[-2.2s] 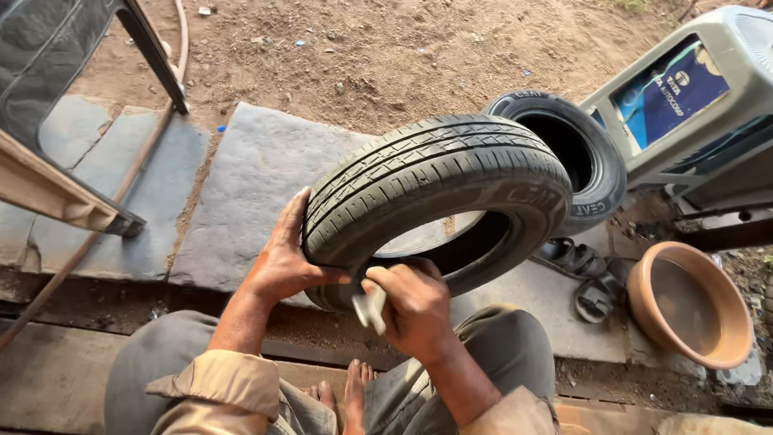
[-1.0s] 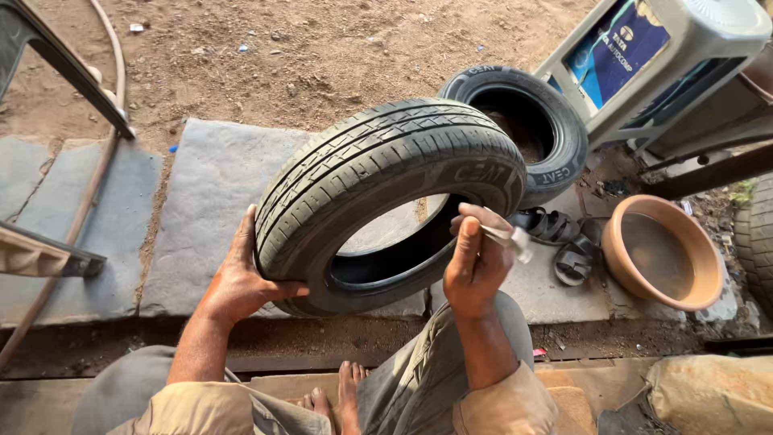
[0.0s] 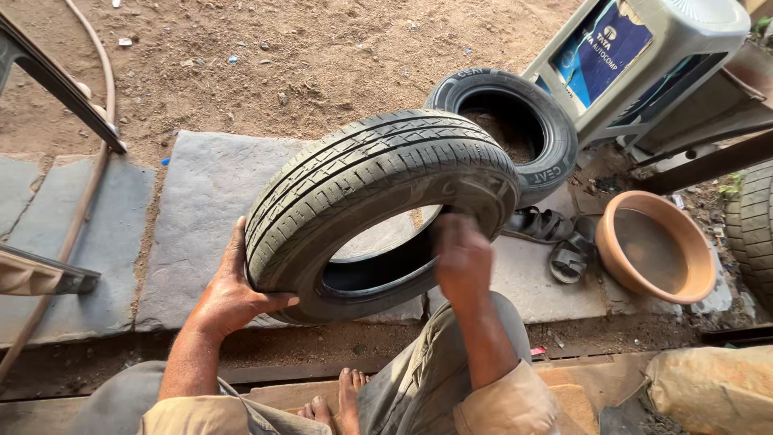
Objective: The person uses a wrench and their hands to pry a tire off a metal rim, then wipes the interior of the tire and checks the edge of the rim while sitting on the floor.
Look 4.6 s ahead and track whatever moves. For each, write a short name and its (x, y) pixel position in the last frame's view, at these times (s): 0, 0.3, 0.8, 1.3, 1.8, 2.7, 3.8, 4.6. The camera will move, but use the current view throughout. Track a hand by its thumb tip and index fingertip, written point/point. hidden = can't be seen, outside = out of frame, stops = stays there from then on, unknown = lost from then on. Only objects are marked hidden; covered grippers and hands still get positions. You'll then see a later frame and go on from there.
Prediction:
silver open-end wrench: (448, 215) (392, 236) (344, 304) (314, 272) (405, 238) (551, 246) (352, 247) (315, 297)
left hand: (295, 299)/(238, 218) (296, 302)/(238, 220) (298, 302)/(238, 219) (299, 300)/(240, 216) (312, 296)/(250, 198) (293, 286)/(233, 214) (296, 288)/(235, 210) (297, 293)/(241, 217)
right hand: (442, 220)/(442, 226) (383, 243)/(393, 252) (337, 286)/(343, 281) (336, 291)/(331, 279) (378, 255)/(366, 250) (495, 222)/(480, 213) (349, 264)/(355, 266) (359, 275)/(352, 261)

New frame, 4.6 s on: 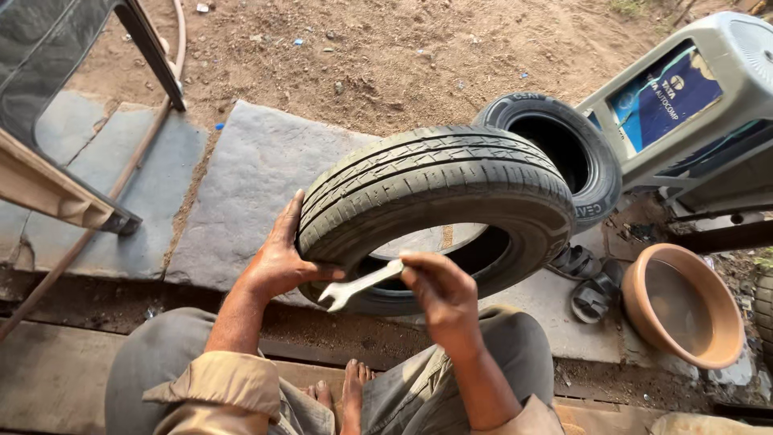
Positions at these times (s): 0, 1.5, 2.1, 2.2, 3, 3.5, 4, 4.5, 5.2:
silver open-end wrench: (362, 283) (535, 220) (568, 237) (562, 221) (636, 233) (511, 204) (462, 205) (368, 230) (382, 236)
left hand: (337, 276)/(296, 192) (342, 278)/(298, 193) (340, 275)/(295, 193) (340, 275)/(294, 192) (342, 273)/(296, 190) (343, 276)/(300, 189) (350, 283)/(318, 188) (344, 282)/(313, 193) (343, 273)/(312, 189)
right hand: (408, 270)/(404, 255) (558, 240)/(557, 231) (559, 247)/(559, 247) (554, 247)/(554, 248) (587, 250)/(575, 245) (511, 235)/(511, 240) (478, 228)/(481, 221) (392, 259)/(395, 254) (395, 266)/(388, 258)

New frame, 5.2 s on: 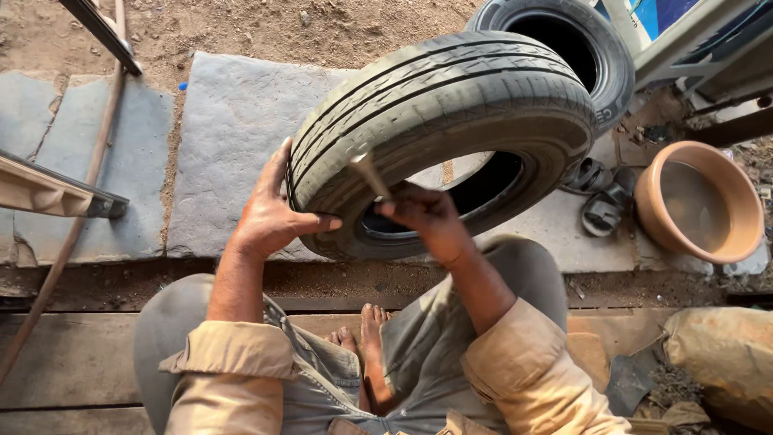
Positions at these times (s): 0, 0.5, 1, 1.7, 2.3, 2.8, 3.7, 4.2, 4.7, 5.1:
worn dusty CEAT tire: (440, 145) (446, 153) (434, 148) (427, 158) (428, 152) (430, 155) (464, 169) (447, 165) (428, 162) (415, 159)
silver open-end wrench: (373, 179) (523, 133) (573, 132) (527, 105) (435, 140) (417, 215) (690, 327) hidden hidden hidden
left hand: (336, 224)/(288, 137) (356, 169)/(297, 99) (339, 192)/(293, 112) (335, 198)/(297, 115) (338, 198)/(294, 114) (340, 200)/(299, 116) (439, 129)/(421, 105) unknown
right hand: (391, 209)/(383, 202) (501, 156)/(485, 160) (563, 144)/(550, 149) (530, 151)/(531, 154) (449, 170)/(453, 162) (433, 191)/(436, 185) (684, 312)/(670, 310) outside (524, 390)/(529, 397) (530, 380)/(535, 389)

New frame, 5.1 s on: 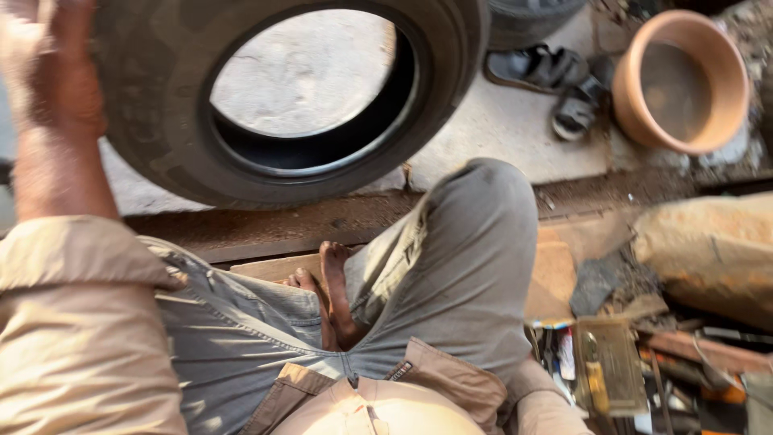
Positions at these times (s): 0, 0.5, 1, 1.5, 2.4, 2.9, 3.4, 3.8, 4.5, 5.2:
worn dusty CEAT tire: (290, 73) (278, 69) (269, 35) (252, 36) (235, 40) (217, 47) (210, 59) (195, 64) (324, 166) (278, 129)
thin bent metal pick: hidden hidden (535, 59) (248, 156) (327, 84) (346, 60) (330, 68) (324, 79) (365, 86) (401, 92)
left hand: outside outside outside outside outside (13, 18)/outside (2, 53)/outside outside (202, 220)/(265, 153) (125, 107)/(174, 71)
right hand: (501, 298)/(506, 306) (519, 274)/(525, 285) (501, 45)/(507, 36) (219, 156)/(205, 144) (328, 83)/(307, 70) (342, 62)/(335, 48) (330, 72)/(319, 53) (325, 77)/(313, 60) (408, 66)/(396, 53) (388, 81)/(378, 66)

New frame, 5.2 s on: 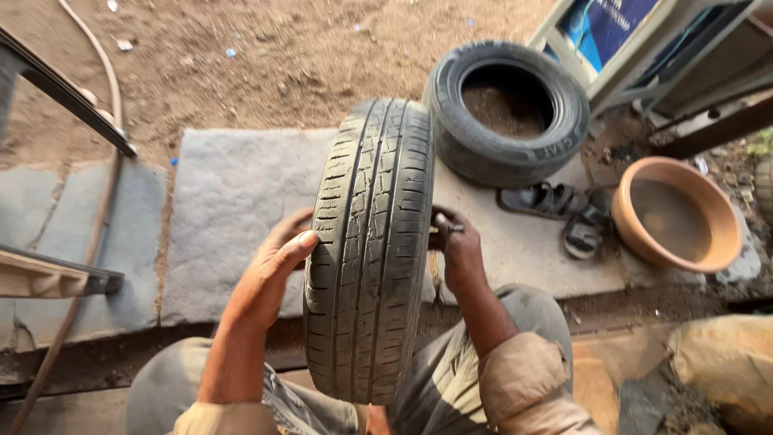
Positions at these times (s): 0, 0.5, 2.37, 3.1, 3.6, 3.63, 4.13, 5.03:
worn dusty CEAT tire: (368, 248) (374, 227) hidden hidden (382, 223) (382, 223) (354, 204) (364, 207)
thin bent metal pick: (446, 224) (441, 210) hidden outside hidden hidden hidden hidden
left hand: (312, 234)/(318, 212) (393, 265)/(302, 167) unknown
right hand: (438, 217)/(430, 206) (455, 207)/(445, 192) (571, 352)/(567, 358) outside outside outside (504, 304)/(492, 286) (388, 249)/(369, 253)

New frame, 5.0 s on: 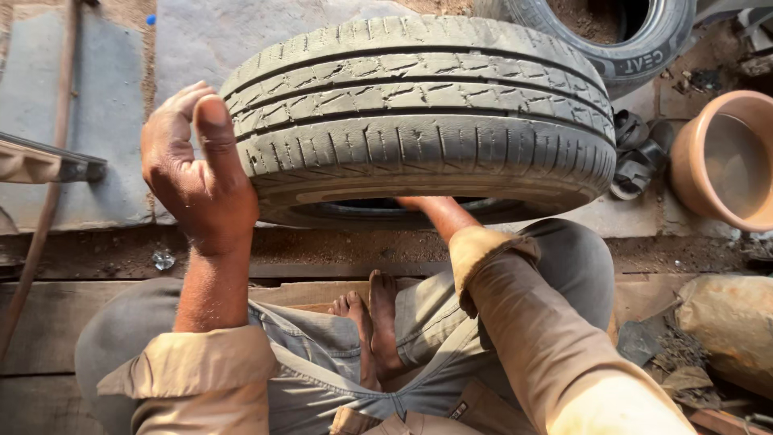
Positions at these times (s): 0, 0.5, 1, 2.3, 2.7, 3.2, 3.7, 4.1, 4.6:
worn dusty CEAT tire: (417, 121) (409, 118) (385, 125) (393, 143) (400, 147) (384, 150) (387, 137) (416, 118) (421, 130)
small thin metal blade: hidden hidden hidden hidden hidden hidden hidden (405, 180) (404, 203)
left hand: (215, 103)/(213, 95) (284, 207)/(200, 190) (321, 201)/(258, 232) (322, 216)/(282, 221) (317, 220)/(274, 226) (316, 223)/(296, 221) (331, 207)/(276, 214) (329, 160)/(238, 156) (332, 172)/(242, 192)
right hand: (429, 163)/(406, 164) (386, 162)/(383, 161) (414, 168)/(397, 165) (424, 205)/(408, 188) (425, 204)/(414, 189) (426, 203)/(420, 189) (410, 192)/(403, 186) (426, 190)/(421, 190) (421, 208)/(411, 201)

